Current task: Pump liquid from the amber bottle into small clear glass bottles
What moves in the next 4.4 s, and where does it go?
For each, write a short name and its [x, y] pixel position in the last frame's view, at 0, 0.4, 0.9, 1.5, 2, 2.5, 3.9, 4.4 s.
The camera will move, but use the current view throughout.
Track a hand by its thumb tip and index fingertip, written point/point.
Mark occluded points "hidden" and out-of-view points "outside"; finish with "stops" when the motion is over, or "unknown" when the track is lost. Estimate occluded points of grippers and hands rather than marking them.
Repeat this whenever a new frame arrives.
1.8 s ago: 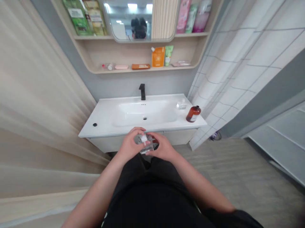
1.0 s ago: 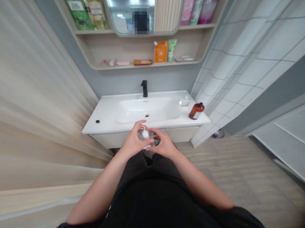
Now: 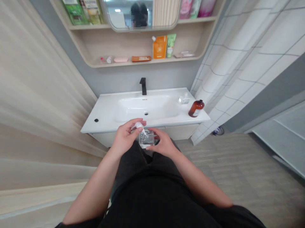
clear square glass bottle: [146, 138] [146, 139] [147, 139] [146, 137] [149, 132] [151, 129] [131, 126] [128, 118]
white pump head with tube: [140, 126] [138, 127] [137, 128] [125, 134] [98, 125] stops
amber bottle with white label: [196, 108] [196, 108] [196, 108] [196, 108] [196, 108] [196, 108] [196, 108] [178, 105]
left hand: [143, 128]/[143, 120] [142, 129]/[141, 120] [141, 128]/[140, 123] [127, 133]/[124, 132] [101, 124]/[98, 127] [101, 123]/[97, 123] [134, 131]/[128, 121] [132, 123]/[126, 115]
right hand: [145, 149]/[146, 130] [145, 149]/[146, 130] [146, 148]/[146, 130] [145, 145]/[146, 129] [148, 139]/[150, 125] [149, 136]/[152, 123] [192, 110]/[209, 105] [172, 108]/[180, 101]

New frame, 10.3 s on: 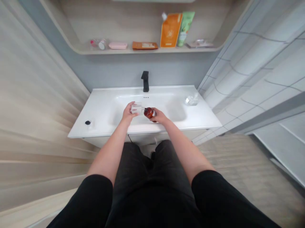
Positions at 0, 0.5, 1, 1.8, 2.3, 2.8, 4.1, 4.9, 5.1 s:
clear square glass bottle: [137, 110] [137, 109] [137, 109] [137, 110] [137, 110] [137, 111] [139, 105] [140, 100] [141, 100]
left hand: [139, 114]/[135, 103] [139, 114]/[135, 102] [139, 114]/[135, 102] [139, 114]/[135, 102] [139, 115]/[135, 102] [139, 115]/[136, 102] [141, 110]/[139, 95] [143, 107]/[142, 92] [143, 107]/[142, 91]

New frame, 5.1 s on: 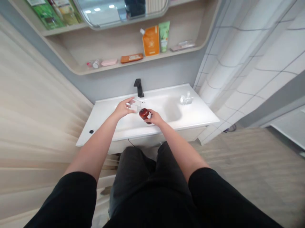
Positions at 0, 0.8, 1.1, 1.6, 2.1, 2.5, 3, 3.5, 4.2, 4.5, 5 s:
clear square glass bottle: [134, 106] [135, 104] [136, 102] [139, 100] [140, 98] [141, 97] [142, 97] [143, 96] [143, 96] [143, 96] [135, 103]
left hand: [137, 112]/[135, 98] [138, 110]/[137, 96] [138, 109]/[138, 95] [140, 108]/[141, 94] [140, 107]/[143, 93] [140, 106]/[145, 92] [141, 106]/[146, 92] [142, 105]/[147, 92] [143, 105]/[147, 92] [142, 105]/[147, 93] [138, 109]/[134, 98]

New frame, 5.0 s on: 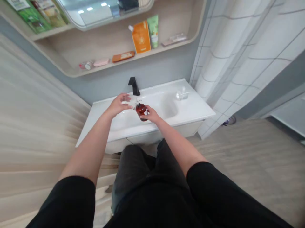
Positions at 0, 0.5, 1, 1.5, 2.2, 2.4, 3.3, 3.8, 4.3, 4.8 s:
clear square glass bottle: [129, 102] [125, 115] [131, 116] [131, 116] [137, 115] [136, 117] stops
white pump head with tube: hidden [91, 136] [91, 136] [91, 136] [91, 136] [96, 133] [117, 122] [131, 118] [131, 120] [131, 117]
amber bottle with white label: [142, 111] [146, 110] [184, 100] [189, 101] stops
left hand: [133, 108]/[129, 97] [128, 118]/[123, 113] [132, 121]/[126, 115] [133, 120]/[128, 114] [131, 122]/[128, 115] [92, 129]/[89, 129] [118, 122]/[119, 121] [132, 119]/[131, 118] [131, 122]/[134, 118] [133, 121]/[133, 113]
right hand: [140, 117]/[141, 106] [143, 113]/[147, 104] [178, 102]/[185, 94] [181, 105]/[194, 93] [134, 121]/[138, 113] [135, 123]/[137, 114] [136, 123]/[135, 114] [135, 125]/[134, 115] stops

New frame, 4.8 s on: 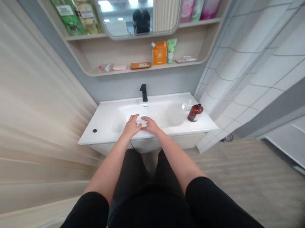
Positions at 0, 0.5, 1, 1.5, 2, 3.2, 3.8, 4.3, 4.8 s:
clear square glass bottle: [143, 123] [143, 124] [142, 123] [144, 123] [139, 122] [102, 120] stops
white pump head with tube: [139, 120] [139, 121] [139, 121] [140, 120] [140, 119] [97, 117] stops
clear glass bottle with pump: [187, 106] [187, 106] [187, 106] [187, 106] [187, 106] [187, 106] [187, 106] [188, 107] [172, 106]
left hand: [140, 124]/[141, 117] [139, 123]/[140, 122] [140, 124]/[140, 119] [140, 121]/[139, 122] [142, 124]/[140, 120] [94, 127]/[89, 124] [140, 127]/[138, 131] [140, 127]/[138, 131] [139, 128]/[137, 128]
right hand: [140, 129]/[140, 120] [140, 129]/[140, 119] [140, 129]/[141, 120] [141, 129]/[141, 119] [140, 128]/[141, 119] [140, 126]/[140, 123] [165, 107]/[163, 105] [184, 105]/[189, 104] [173, 103]/[172, 101]

